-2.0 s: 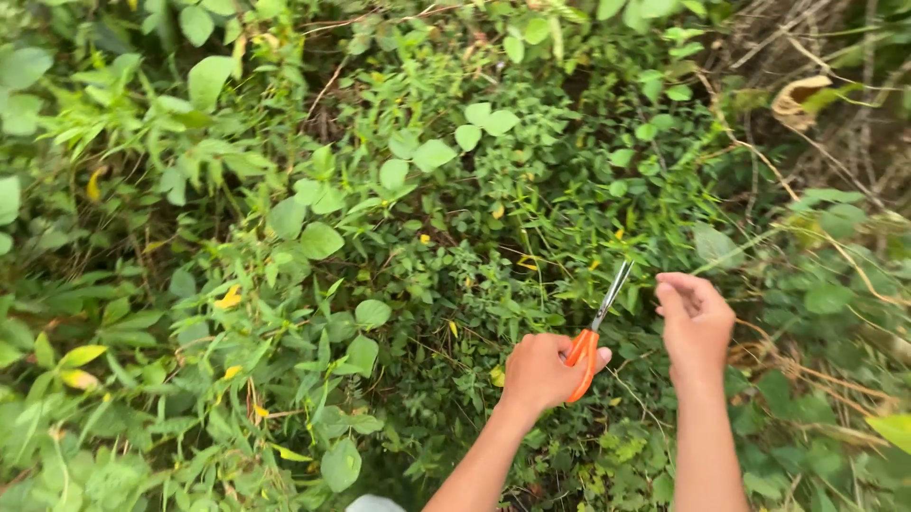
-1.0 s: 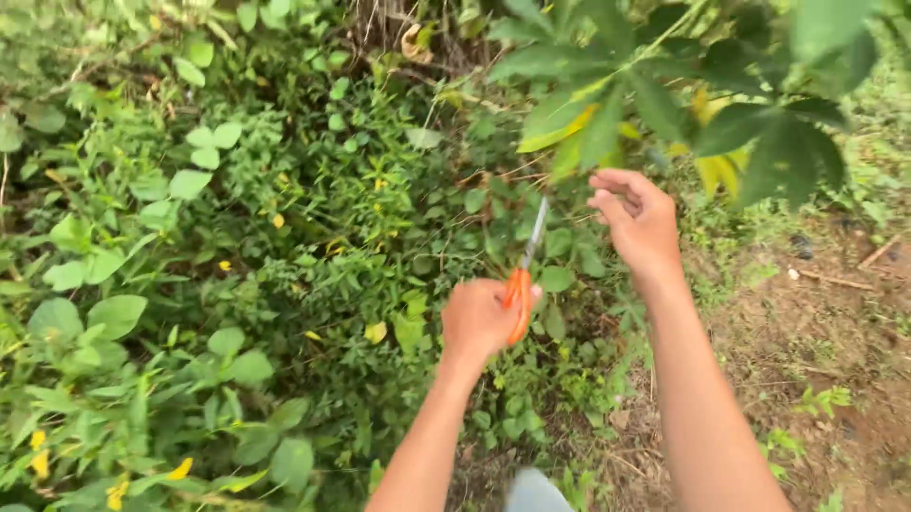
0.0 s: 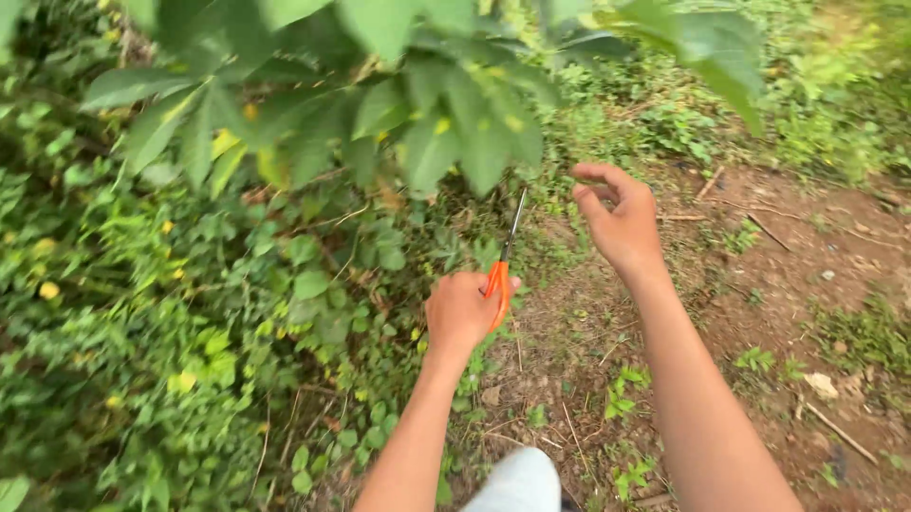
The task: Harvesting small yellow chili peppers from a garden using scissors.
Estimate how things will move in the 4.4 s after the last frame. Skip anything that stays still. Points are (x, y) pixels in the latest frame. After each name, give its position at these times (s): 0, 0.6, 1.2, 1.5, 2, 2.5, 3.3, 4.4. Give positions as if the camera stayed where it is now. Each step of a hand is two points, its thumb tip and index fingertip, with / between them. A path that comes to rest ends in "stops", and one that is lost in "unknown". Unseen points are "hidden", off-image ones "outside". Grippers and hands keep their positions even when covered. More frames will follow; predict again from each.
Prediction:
orange-handled scissors: (503, 267) (555, 232) (597, 205) (623, 198) (639, 169) (623, 130) (614, 85) (535, 63)
left hand: (520, 281)/(497, 303) (575, 241)/(545, 277) (620, 211)/(585, 249) (645, 203)/(616, 244) (660, 176)/(624, 203) (643, 133)/(620, 166) (633, 86)/(612, 115) (547, 64)/(537, 87)
right hand: (576, 189)/(575, 169) (644, 188)/(641, 170) (693, 131)/(690, 116) (708, 128)/(701, 113) (687, 107)/(681, 96) (665, 92)/(658, 84) (653, 54)/(645, 46) (567, 51)/(562, 46)

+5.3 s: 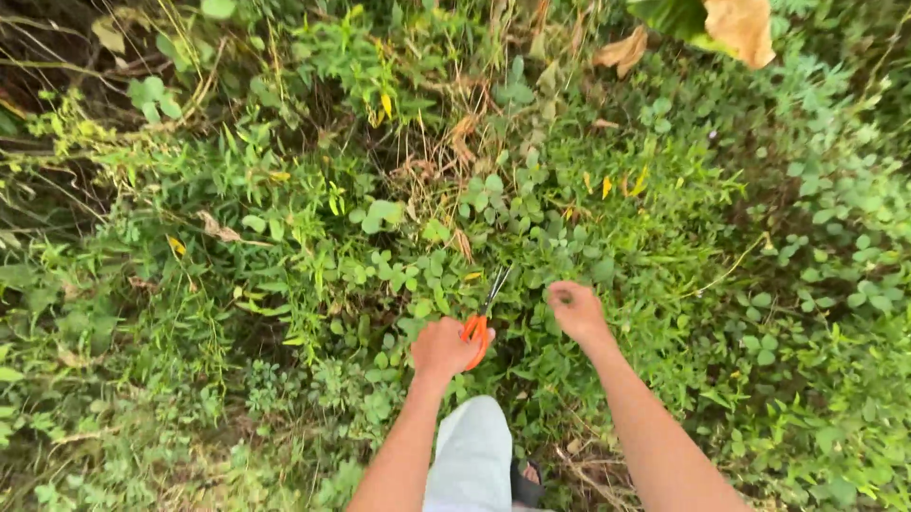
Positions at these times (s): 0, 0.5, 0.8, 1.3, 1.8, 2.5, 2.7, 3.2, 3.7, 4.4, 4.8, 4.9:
orange-handled scissors: (483, 321) (464, 337) (456, 380) (450, 401) (449, 392) (445, 386) (450, 378) (456, 369) (469, 362) (497, 336) (507, 311) (515, 303)
left hand: (493, 335)/(463, 348) (478, 347)/(450, 366) (473, 381)/(451, 404) (467, 392)/(449, 419) (462, 385)/(450, 416) (460, 376)/(448, 410) (464, 370)/(454, 405) (471, 357)/(461, 387) (485, 364)/(466, 392) (513, 341)/(484, 357) (520, 319)/(492, 328) (522, 314)/(497, 318)
right hand: (553, 298)/(552, 287) (495, 315)/(497, 288) (481, 339)/(489, 309) (496, 368)/(503, 347) (477, 360)/(490, 339) (481, 346)/(478, 343) (476, 346)/(473, 343) (479, 340)/(477, 337) (496, 329)/(507, 309) (572, 306)/(585, 291) (604, 302)/(617, 293) (612, 294)/(622, 284)

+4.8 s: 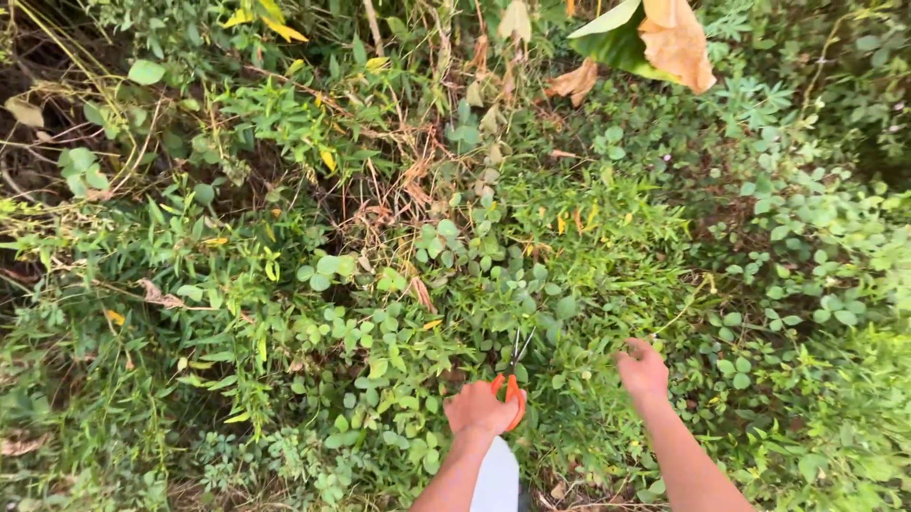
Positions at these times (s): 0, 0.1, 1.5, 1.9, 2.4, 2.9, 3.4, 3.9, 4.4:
orange-handled scissors: (510, 384) (518, 373) (549, 297) (544, 290) (536, 285) (532, 289) (526, 293) (527, 304) (528, 300)
left hand: (526, 395)/(494, 403) (527, 388)/(499, 391) (558, 306)/(538, 320) (551, 302)/(528, 314) (554, 291)/(535, 322) (545, 285)/(535, 321) stops
right hand: (617, 354)/(630, 341) (625, 345)/(634, 332) (633, 278)/(639, 267) (594, 246)/(602, 224) (541, 247)/(534, 234) (524, 248)/(520, 250) (520, 260)/(513, 256) (521, 260)/(520, 264) (531, 252)/(523, 250)

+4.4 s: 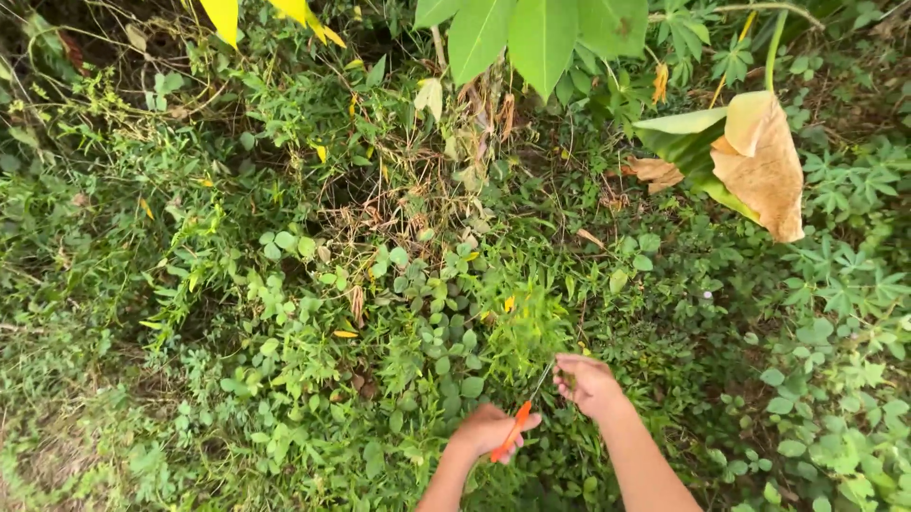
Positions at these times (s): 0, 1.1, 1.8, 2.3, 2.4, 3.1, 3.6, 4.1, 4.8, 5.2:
orange-handled scissors: (521, 417) (510, 394) (526, 393) (499, 372) (497, 370) (493, 391) (496, 398) (498, 404) (506, 390) (500, 382)
left hand: (540, 419)/(519, 447) (523, 399)/(505, 428) (541, 404)/(513, 429) (513, 376)/(482, 388) (510, 379)/(487, 400) (507, 394)/(490, 421) (509, 398)/(494, 426) (513, 405)/(495, 431) (523, 383)/(509, 410) (517, 374)/(505, 403)
right hand: (559, 363)/(553, 356) (563, 360)/(559, 348) (566, 351)/(565, 346) (535, 317)/(541, 299) (536, 322)/(539, 303) (521, 346)/(521, 341) (527, 354)/(523, 356) (527, 361)/(525, 357) (536, 349)/(534, 347) (529, 348)/(527, 344)

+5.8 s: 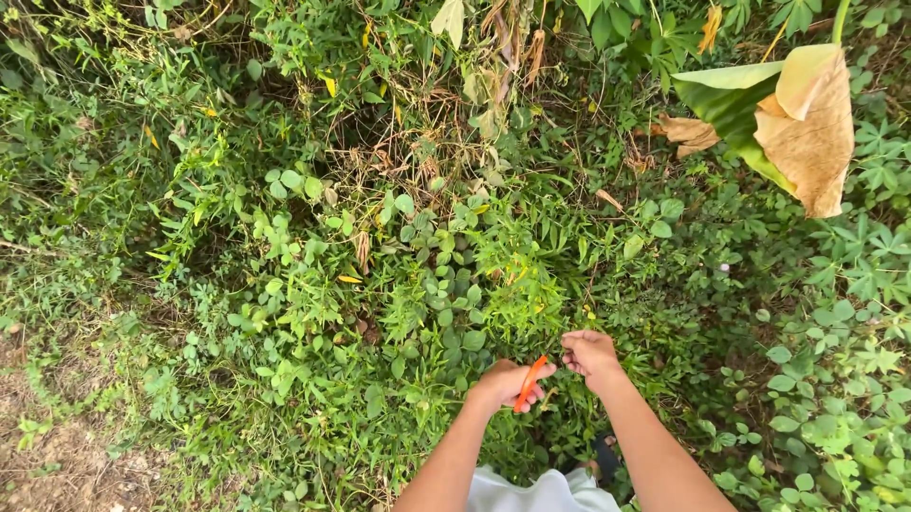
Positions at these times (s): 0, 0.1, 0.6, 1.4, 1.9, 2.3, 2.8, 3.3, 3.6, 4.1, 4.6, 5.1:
orange-handled scissors: (534, 375) (534, 376) (536, 380) (537, 372) (536, 372) (522, 385) (524, 375) (535, 366) (534, 370) (543, 363) (557, 358) (548, 367)
left hand: (554, 368)/(538, 394) (554, 367)/(539, 393) (557, 373)/(539, 399) (555, 374)/(531, 401) (553, 374)/(532, 401) (540, 380)/(521, 408) (543, 373)/(524, 402) (556, 362)/(538, 387) (555, 365)/(535, 396) (569, 357)/(547, 388) (577, 358)/(557, 377) (571, 359)/(549, 392)
right hand: (563, 340)/(562, 337) (564, 342)/(562, 339) (569, 344)/(568, 343) (583, 334)/(581, 327) (590, 324)/(596, 313) (558, 323)/(577, 311) (567, 319)/(566, 320) (575, 325)/(573, 326) (578, 322)/(575, 325) (578, 323)/(575, 326) (588, 323)/(583, 327) (585, 324)/(584, 327)

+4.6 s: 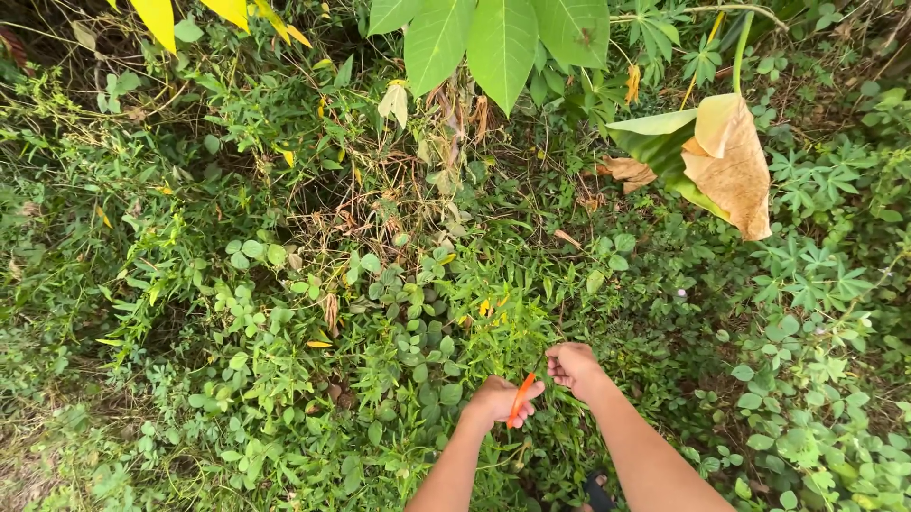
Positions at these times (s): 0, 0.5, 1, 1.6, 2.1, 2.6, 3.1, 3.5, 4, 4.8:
orange-handled scissors: (524, 390) (517, 400) (512, 413) (517, 395) (524, 388) (526, 388) (519, 386) (520, 381) (512, 383) (497, 393)
left hand: (543, 387)/(527, 409) (536, 389)/(521, 424) (532, 402)/(523, 439) (536, 387)/(521, 421) (542, 380)/(529, 410) (545, 383)/(531, 410) (535, 381)/(522, 412) (538, 376)/(523, 403) (530, 376)/(519, 403) (514, 380)/(504, 409)
right hand: (550, 351)/(546, 355) (548, 352)/(547, 355) (550, 350)/(549, 353) (552, 348)/(548, 350) (555, 343)/(551, 347) (553, 344)/(552, 345) (553, 338)/(550, 343) (551, 343)/(550, 349) (555, 333)/(554, 329) (536, 338)/(537, 341)

